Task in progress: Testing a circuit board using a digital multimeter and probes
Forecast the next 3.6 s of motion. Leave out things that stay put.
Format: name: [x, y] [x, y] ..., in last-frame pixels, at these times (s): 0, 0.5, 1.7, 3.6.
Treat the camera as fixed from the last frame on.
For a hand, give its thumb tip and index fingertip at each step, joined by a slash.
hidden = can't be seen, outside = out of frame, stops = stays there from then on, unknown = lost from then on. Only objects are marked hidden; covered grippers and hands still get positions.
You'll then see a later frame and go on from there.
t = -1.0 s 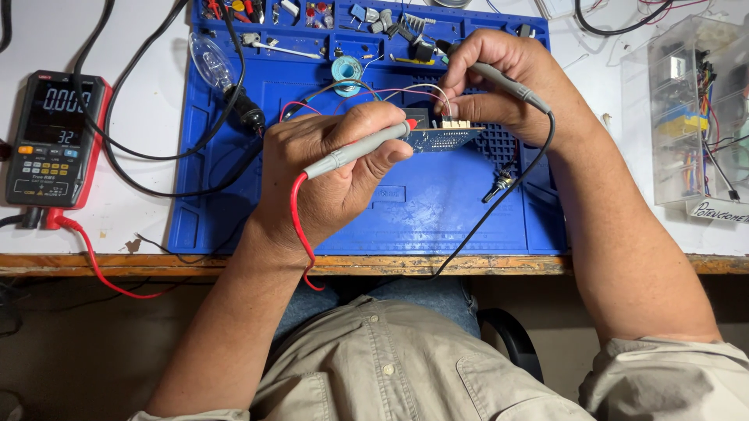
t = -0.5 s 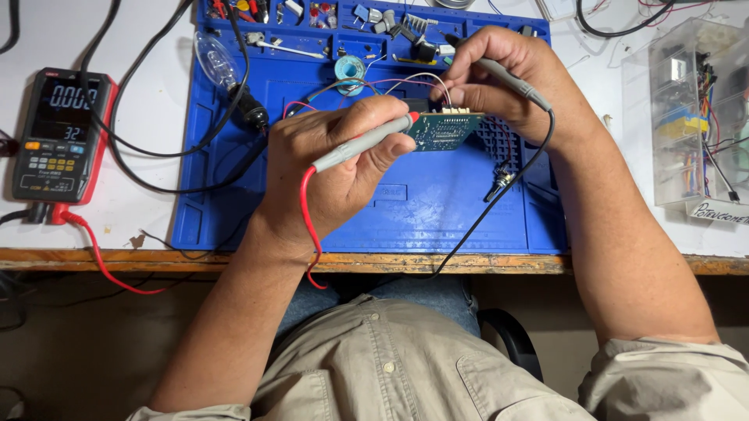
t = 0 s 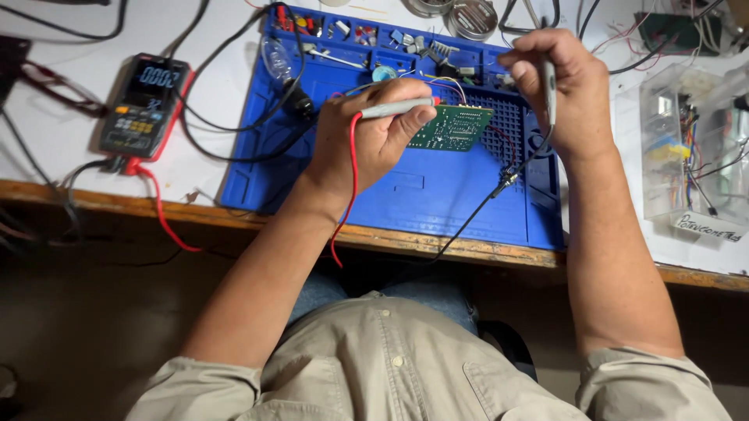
grey multimeter probe with red lead: [396, 108] [381, 242] [386, 299] hidden
grey multimeter probe with black lead: [548, 77] [432, 167] [440, 245] hidden
left hand: [430, 111]/[427, 95] [420, 221]/[414, 166] [417, 291]/[413, 263] outside
right hand: [512, 63]/[518, 49] [432, 171]/[424, 110] [423, 258]/[415, 228] [563, 212]/[567, 189]

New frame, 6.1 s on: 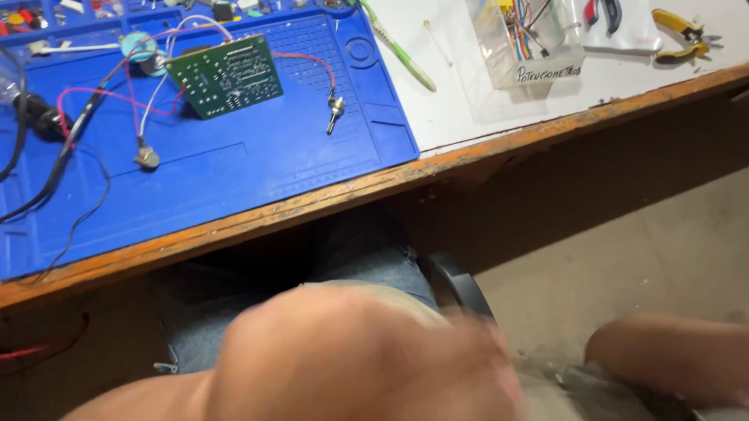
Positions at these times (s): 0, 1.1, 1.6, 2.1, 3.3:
left hand: outside/[444, 410] [335, 256]/[349, 224] [71, 245]/[75, 215] outside [95, 257]/[92, 237]

